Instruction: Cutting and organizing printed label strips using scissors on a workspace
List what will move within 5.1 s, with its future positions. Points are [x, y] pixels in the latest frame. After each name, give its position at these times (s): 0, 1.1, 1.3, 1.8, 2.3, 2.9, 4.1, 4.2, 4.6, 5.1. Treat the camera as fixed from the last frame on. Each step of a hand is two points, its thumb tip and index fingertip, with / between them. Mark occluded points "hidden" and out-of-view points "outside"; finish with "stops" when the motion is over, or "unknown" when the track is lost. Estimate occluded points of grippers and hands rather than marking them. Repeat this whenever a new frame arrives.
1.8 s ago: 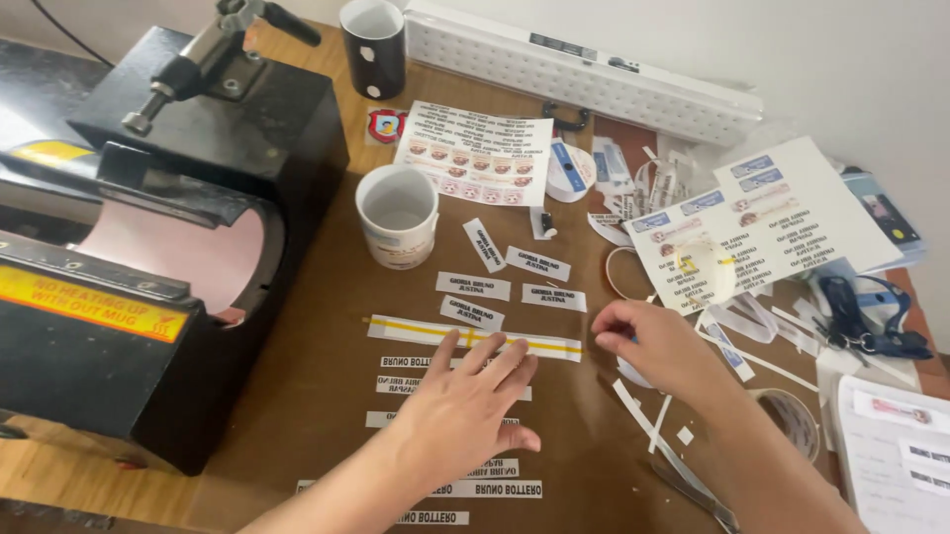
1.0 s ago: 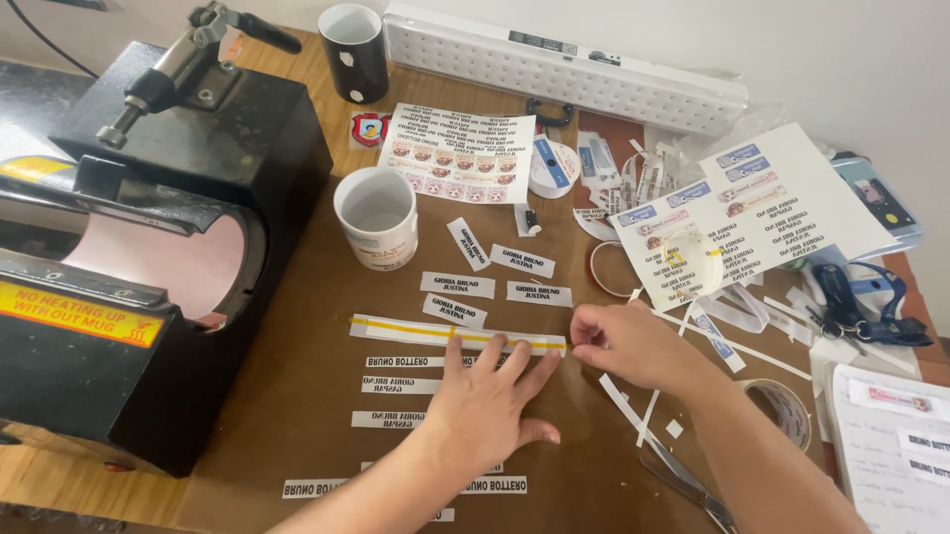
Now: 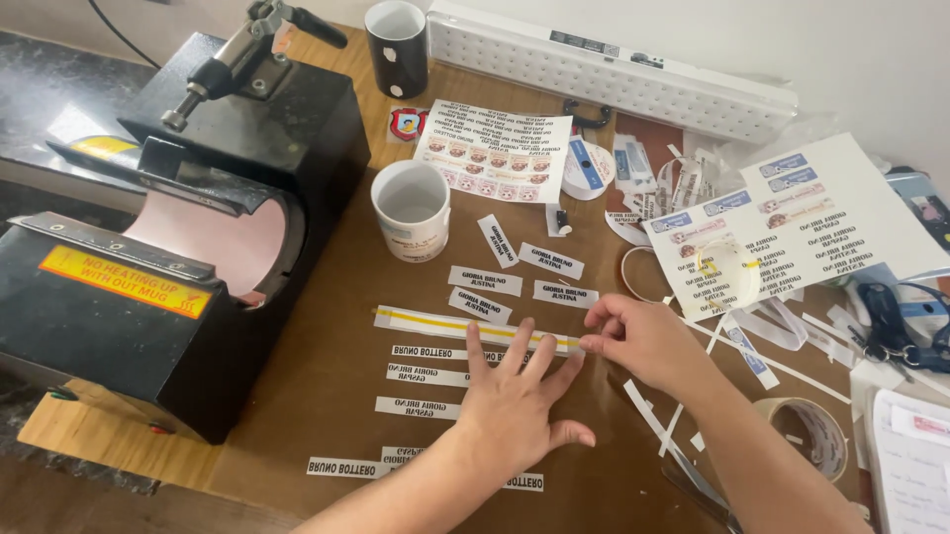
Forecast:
left hand: [597, 438]/[578, 352] [518, 420]/[473, 328] [512, 408]/[466, 326] [514, 400]/[482, 326] [523, 401]/[497, 328] [528, 405]/[503, 329] [525, 407]/[502, 329] [524, 407]/[502, 330] [521, 405]/[499, 328] [468, 339]/[464, 319]
right hand: [583, 341]/[593, 334] [589, 340]/[596, 337] [589, 340]/[596, 337] [587, 340]/[596, 336] [587, 340]/[597, 337] [585, 345]/[595, 339] [597, 342]/[615, 327] [603, 333]/[606, 319] [579, 358]/[548, 342] [588, 330]/[569, 326]

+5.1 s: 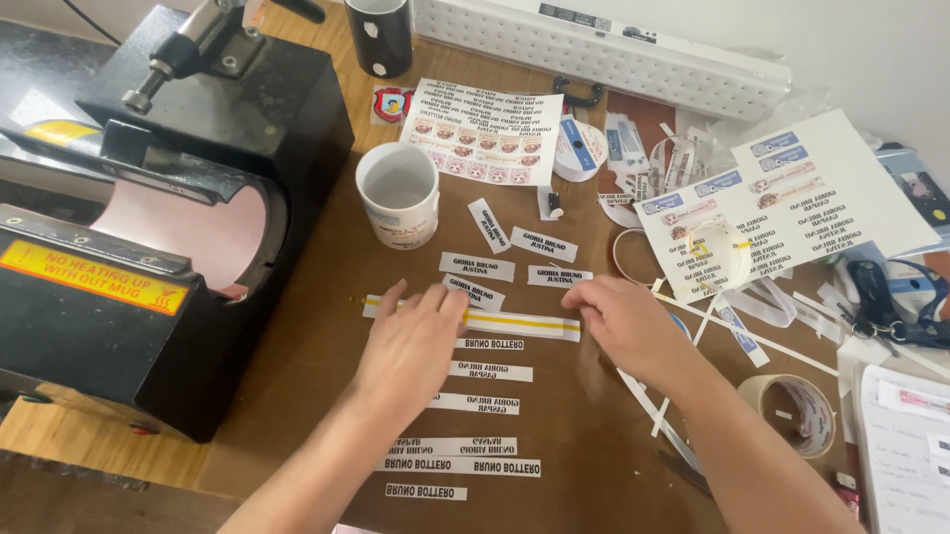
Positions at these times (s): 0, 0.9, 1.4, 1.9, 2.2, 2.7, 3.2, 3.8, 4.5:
white ribbon strip with yellow tape: [472, 319] [474, 312] [482, 328] [494, 349] [492, 352] [483, 355] [485, 335] [480, 316] [497, 462]
left hand: [463, 327]/[457, 308] [447, 313]/[449, 300] [452, 338]/[446, 330] [448, 359]/[452, 363] [443, 366]/[448, 375] [433, 368]/[438, 374] [411, 348]/[414, 337] [401, 319]/[400, 314] [417, 490]/[428, 482]
right hand: [584, 314]/[565, 310] [553, 344]/[559, 319] [589, 345]/[592, 340] [617, 354]/[619, 348] [617, 369]/[615, 349] [608, 352]/[613, 342] [598, 330]/[600, 323] [592, 325]/[595, 319] [644, 448]/[653, 450]

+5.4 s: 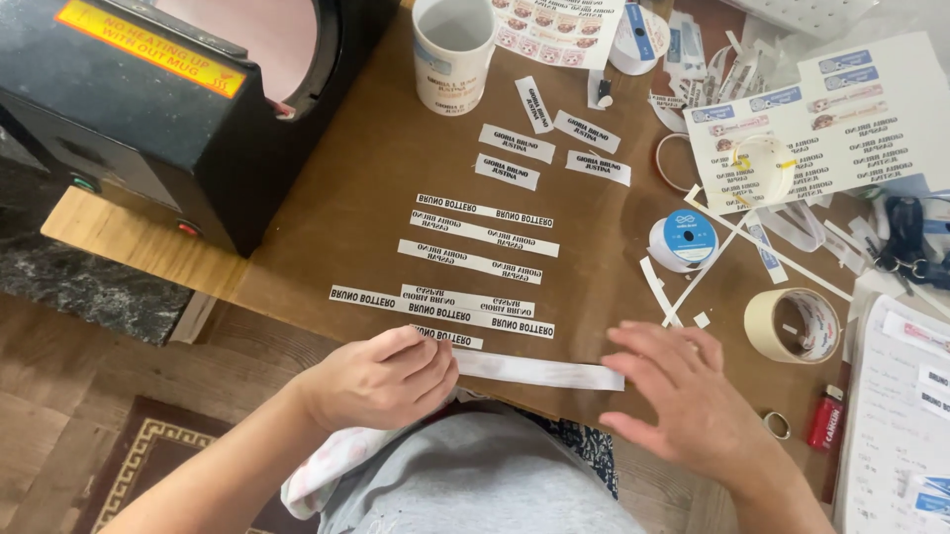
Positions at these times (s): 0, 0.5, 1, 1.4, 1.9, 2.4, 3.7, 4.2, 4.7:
left hand: [446, 371]/[447, 361] [445, 371]/[445, 361] [491, 396]/[490, 372] [507, 405]/[503, 373] [505, 415]/[500, 371] [504, 420]/[500, 372] [504, 416]/[500, 371] [504, 421]/[501, 373] [510, 422]/[499, 377]
right hand: [603, 411]/[608, 366] [549, 385]/[523, 373] [540, 392]/[520, 375] [512, 388]/[519, 378] [526, 375]/[529, 378] [526, 418]/[515, 391] [525, 400]/[516, 381] [532, 382]/[529, 365] [523, 363]/[519, 352]

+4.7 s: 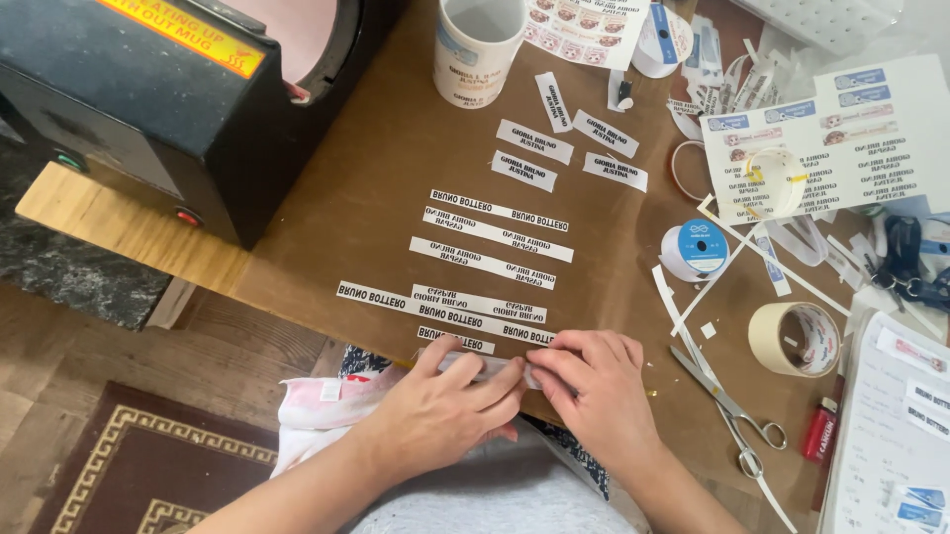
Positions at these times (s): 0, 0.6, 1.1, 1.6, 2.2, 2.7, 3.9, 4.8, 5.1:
white ribbon strip with yellow tape: [525, 372] [523, 371] [526, 372] [528, 373] [529, 381] [525, 404] [530, 292] stops
left hand: [524, 431]/[514, 385] [521, 439]/[519, 377] [512, 444]/[523, 378] [508, 442]/[521, 383] [455, 371]/[455, 355] [435, 379]/[436, 390] [447, 291]/[446, 273] [428, 284]/[420, 258] [422, 276]/[415, 252]
right hand: [536, 370]/[532, 358] [554, 376]/[535, 366] [570, 387]/[539, 370] [666, 382]/[658, 368] [585, 429]/[608, 387] [615, 436]/[608, 428] [667, 296]/[625, 314] [647, 329]/[649, 321] [662, 327]/[661, 318]

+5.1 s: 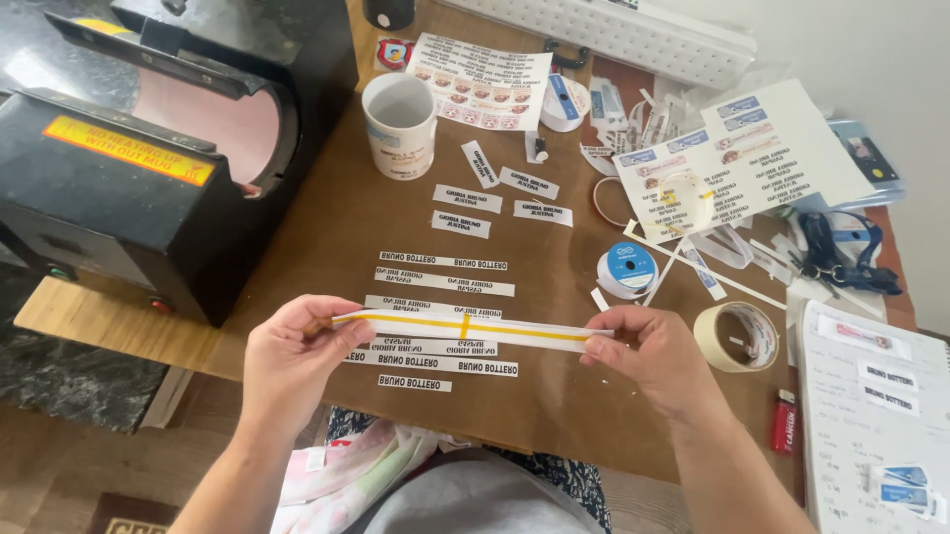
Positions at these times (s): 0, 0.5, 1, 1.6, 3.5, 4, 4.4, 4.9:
white ribbon strip with yellow tape: [466, 326] [469, 316] [482, 308] [488, 255] [663, 304] [630, 279] [627, 307] [608, 330]
left hand: [363, 326]/[355, 307] [367, 317]/[357, 299] [380, 316]/[356, 281] [385, 260]/[380, 253] [398, 132]/[398, 123] [587, 214]/[615, 227] [606, 233]/[654, 304] [613, 295]/[631, 319]
right hand: [586, 341]/[586, 334] [593, 328]/[592, 318] [602, 313]/[598, 306] [604, 257]/[600, 252] [763, 305]/[757, 341] [703, 282]/[703, 268] [703, 280]/[705, 276] [703, 278]/[689, 266]

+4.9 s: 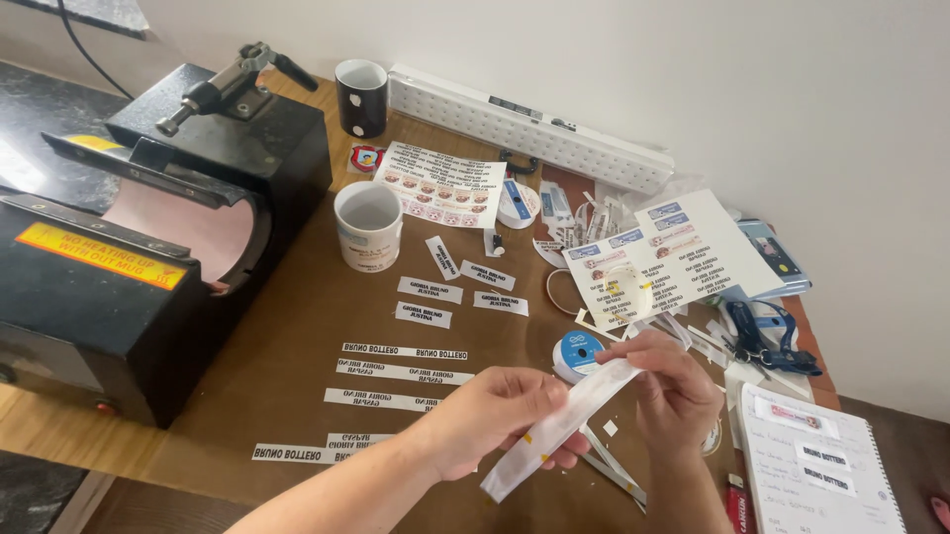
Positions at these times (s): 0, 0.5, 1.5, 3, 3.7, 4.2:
white ribbon strip with yellow tape: [561, 424] [601, 354] [631, 385] [816, 357] outside [790, 517]
left hand: [563, 391]/[582, 413] [524, 456]/[523, 388] [409, 218]/[372, 184] [490, 428]/[500, 392] [513, 471]/[514, 456] [503, 470]/[508, 457]
right hand: [639, 375]/[628, 363] [724, 338]/[719, 342] [703, 384]/[703, 386] outside/[932, 396] outside [797, 426]/[791, 445]

